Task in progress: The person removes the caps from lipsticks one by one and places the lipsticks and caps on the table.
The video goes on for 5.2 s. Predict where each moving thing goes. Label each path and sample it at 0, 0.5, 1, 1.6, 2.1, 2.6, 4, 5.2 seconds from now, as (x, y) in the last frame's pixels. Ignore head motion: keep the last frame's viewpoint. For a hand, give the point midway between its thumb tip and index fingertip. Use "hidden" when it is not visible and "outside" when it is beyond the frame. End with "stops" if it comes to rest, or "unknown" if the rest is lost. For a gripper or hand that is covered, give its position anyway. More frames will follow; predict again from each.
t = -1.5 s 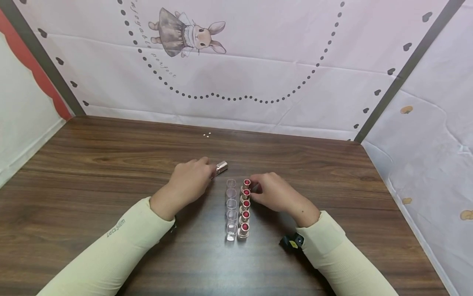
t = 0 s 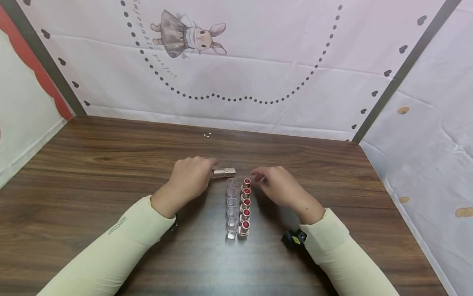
red lipstick in metallic tube: (226, 172) (240, 163) (244, 172) (243, 196) (242, 210) (243, 212) (246, 210) (251, 214)
clear plastic lipstick cap: (218, 173) (229, 164) (232, 172) (229, 196) (228, 211) stops
left hand: (205, 168) (216, 161) (221, 169) (223, 195) (223, 210) stops
right hand: (245, 177) (244, 164) (240, 171) (237, 198) (236, 212) (234, 214) (237, 211) (241, 215)

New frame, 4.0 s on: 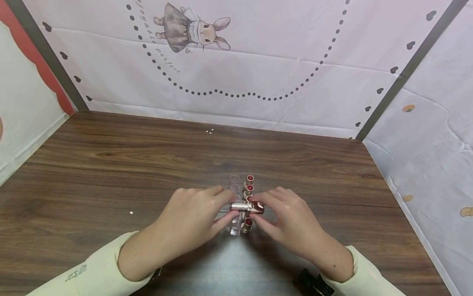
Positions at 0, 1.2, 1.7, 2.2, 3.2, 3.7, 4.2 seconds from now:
red lipstick in metallic tube: (249, 207) (254, 212) (255, 212) (253, 218) (249, 244) stops
clear plastic lipstick cap: (231, 207) (231, 208) (230, 207) (230, 210) (233, 237) stops
left hand: (226, 206) (227, 207) (225, 204) (221, 207) (225, 235) (224, 239) (222, 239)
right hand: (240, 208) (245, 212) (248, 213) (247, 221) (241, 247) stops

